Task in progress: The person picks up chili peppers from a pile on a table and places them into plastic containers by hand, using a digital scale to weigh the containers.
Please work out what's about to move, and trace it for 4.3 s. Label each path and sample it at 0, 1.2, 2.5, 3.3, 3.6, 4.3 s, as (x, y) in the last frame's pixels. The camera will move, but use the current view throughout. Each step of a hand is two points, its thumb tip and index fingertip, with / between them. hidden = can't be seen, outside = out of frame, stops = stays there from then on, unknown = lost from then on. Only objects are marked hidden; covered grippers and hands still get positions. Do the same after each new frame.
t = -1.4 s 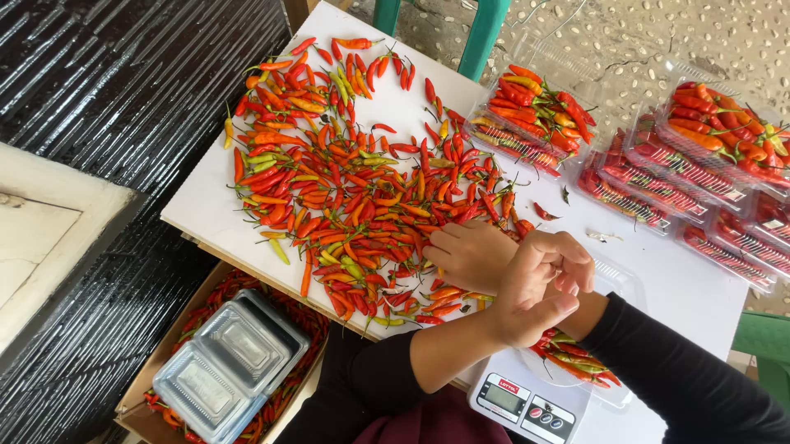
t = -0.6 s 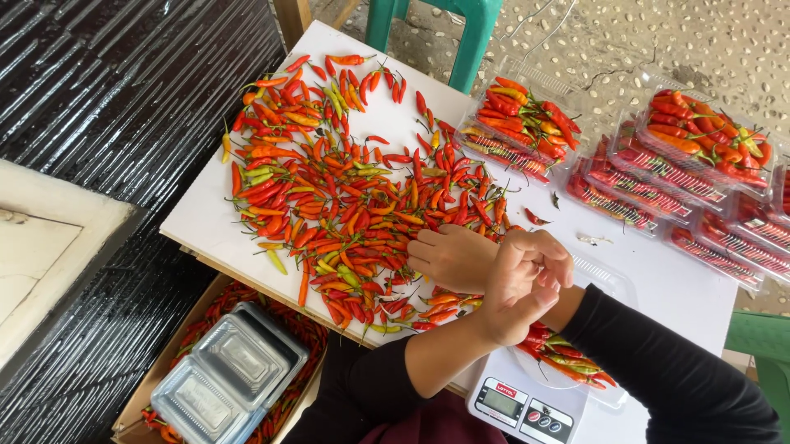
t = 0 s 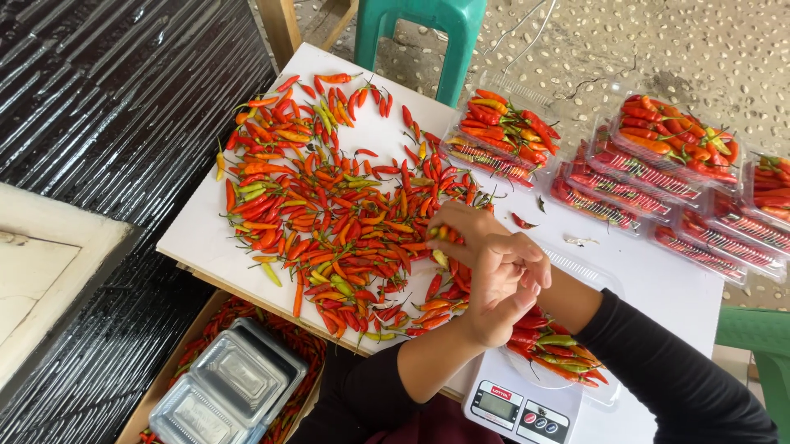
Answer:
handful of orange and yellow chili peppers: (442, 241) (578, 235) (630, 291) (650, 329) (638, 334) (643, 334)
left hand: (535, 292)/(536, 258) (562, 245)/(558, 230) (614, 299)/(625, 288) (619, 323)/(632, 320) (604, 337)/(605, 330) (591, 326)/(578, 324)
right hand: (427, 247)/(428, 231) (561, 235)/(560, 226) (629, 273)/(603, 268) (614, 330)/(607, 308) (624, 335)/(615, 326) (627, 336)/(617, 323)

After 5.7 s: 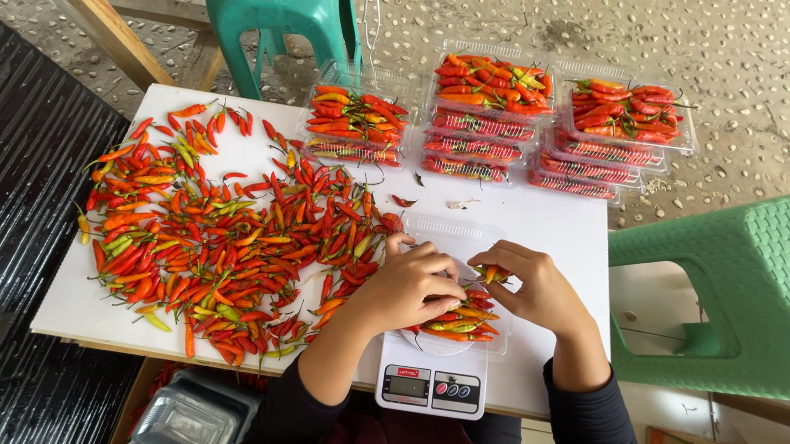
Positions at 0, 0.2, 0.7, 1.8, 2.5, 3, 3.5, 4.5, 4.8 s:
handful of orange and yellow chili peppers: (494, 273) (487, 274) (480, 283) (510, 290) (516, 288) (514, 289) (516, 289) (510, 282) (498, 280)
left hand: (456, 300)/(456, 298) (453, 298)/(451, 297) (459, 294)/(454, 276) (455, 294)/(455, 290) (457, 296)/(457, 295) (459, 295)/(466, 288) (460, 293)/(466, 289) (458, 288)/(463, 282) (462, 306)/(462, 297)
right hand: (485, 281)/(474, 263) (485, 285)/(470, 266) (478, 290)/(465, 275) (499, 298)/(490, 293) (502, 295)/(496, 290) (488, 304)/(488, 287) (490, 301)/(491, 294) (488, 291)/(479, 274) (510, 292)/(482, 271)

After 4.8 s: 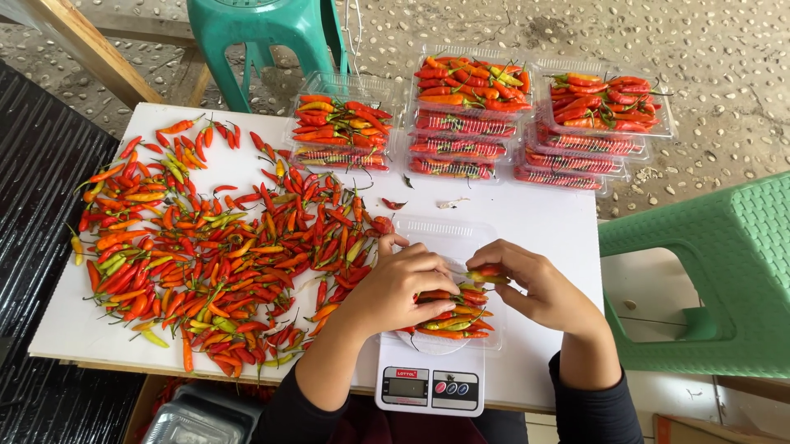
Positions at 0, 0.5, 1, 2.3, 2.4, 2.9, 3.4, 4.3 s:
handful of orange and yellow chili peppers: (486, 275) (479, 291) (486, 278) (437, 294) (437, 294) (437, 294) (437, 294) hidden
left hand: (454, 302)/(453, 294) (454, 301)/(454, 292) (449, 298)/(451, 299) (429, 257)/(441, 258) (429, 257)/(441, 257) (427, 257)/(439, 257) (428, 257)/(439, 255) (424, 251)/(434, 252)
right hand: (500, 286)/(471, 267) (477, 301)/(473, 292) (480, 284)/(476, 273) (457, 287)/(455, 283) (452, 287)/(450, 285) (451, 292)/(444, 293) (451, 276)/(444, 266) (442, 301)/(435, 311)

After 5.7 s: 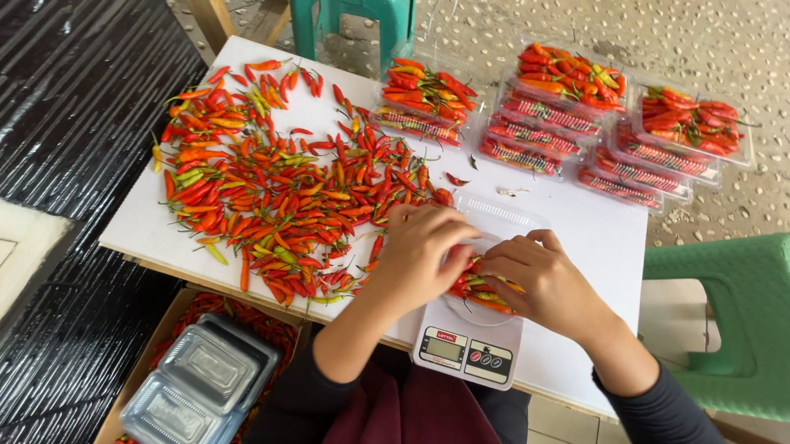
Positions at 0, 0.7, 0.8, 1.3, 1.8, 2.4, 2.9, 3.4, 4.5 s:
small bunch of red and orange chili peppers: hidden hidden hidden hidden (334, 193) (314, 187) (317, 187) (337, 196) (487, 293)
left hand: (468, 249)/(477, 237) (306, 221)/(306, 201) (307, 216)/(307, 194) (326, 199)/(326, 194) (319, 199)/(323, 192) (307, 192)/(305, 182) (305, 206)/(304, 190) (330, 205)/(325, 195) (466, 287)/(472, 281)
right hand: (485, 277)/(484, 276) (349, 175)/(349, 177) (351, 178)/(350, 179) (350, 175)/(356, 172) (348, 163)/(340, 155) (321, 195)/(321, 181) (334, 187)/(333, 176) (339, 186)/(338, 180) (490, 299)/(487, 293)

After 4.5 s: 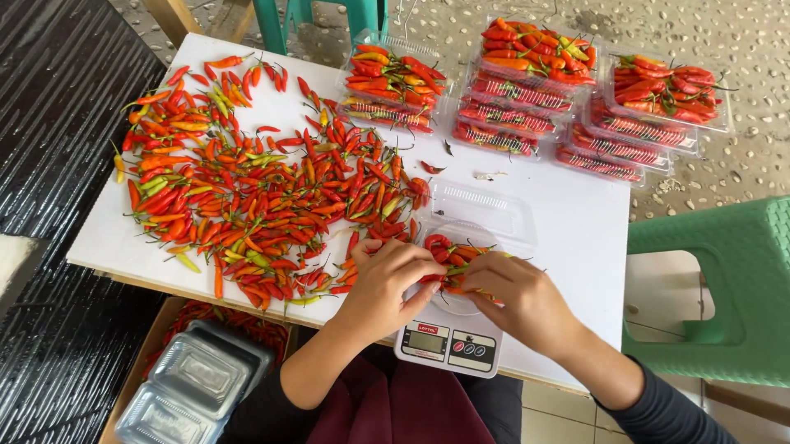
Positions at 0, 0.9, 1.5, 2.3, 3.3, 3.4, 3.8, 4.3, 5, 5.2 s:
small bunch of red and orange chili peppers: (463, 286) (479, 292) (469, 278) (467, 280) (463, 277) (461, 277) (456, 280) stops
left hand: (438, 283)/(444, 277) (447, 292)/(451, 285) (433, 277)/(448, 275) (450, 282)/(459, 272) (436, 268)/(444, 263) (435, 270)/(441, 267) (436, 271)/(445, 267) (442, 271)/(448, 263) (427, 265)/(429, 258) (423, 270)/(426, 263)
right hand: (467, 292)/(463, 287) (473, 295)/(473, 289) (464, 279)/(471, 272) (474, 279)/(475, 272) (469, 271)/(473, 269) (466, 273)/(467, 271) (473, 276)/(467, 278) (473, 282)/(471, 277) (453, 251)/(440, 246) (442, 245)/(438, 249)

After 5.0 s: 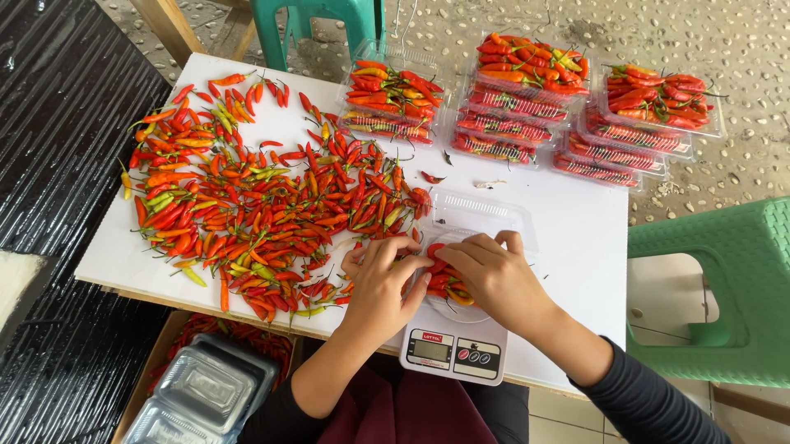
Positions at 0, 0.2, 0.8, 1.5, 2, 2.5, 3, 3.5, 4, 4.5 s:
left hand: (428, 274)/(430, 267) (425, 279)/(427, 272) (423, 277)/(425, 267) (420, 273)/(420, 257) (380, 270)/(386, 257) (280, 246)/(285, 231) (238, 246)/(240, 229) (239, 262)/(230, 241) (255, 249)/(244, 232) (237, 218)/(230, 205)
right hand: (453, 260)/(441, 255) (442, 254)/(439, 258) (463, 258)/(465, 261) (449, 261)/(452, 259) (383, 222)/(372, 214) (347, 220)/(339, 209) (326, 211)/(318, 199) (296, 229)/(293, 235) (292, 246)/(290, 244) (293, 240)/(288, 234)

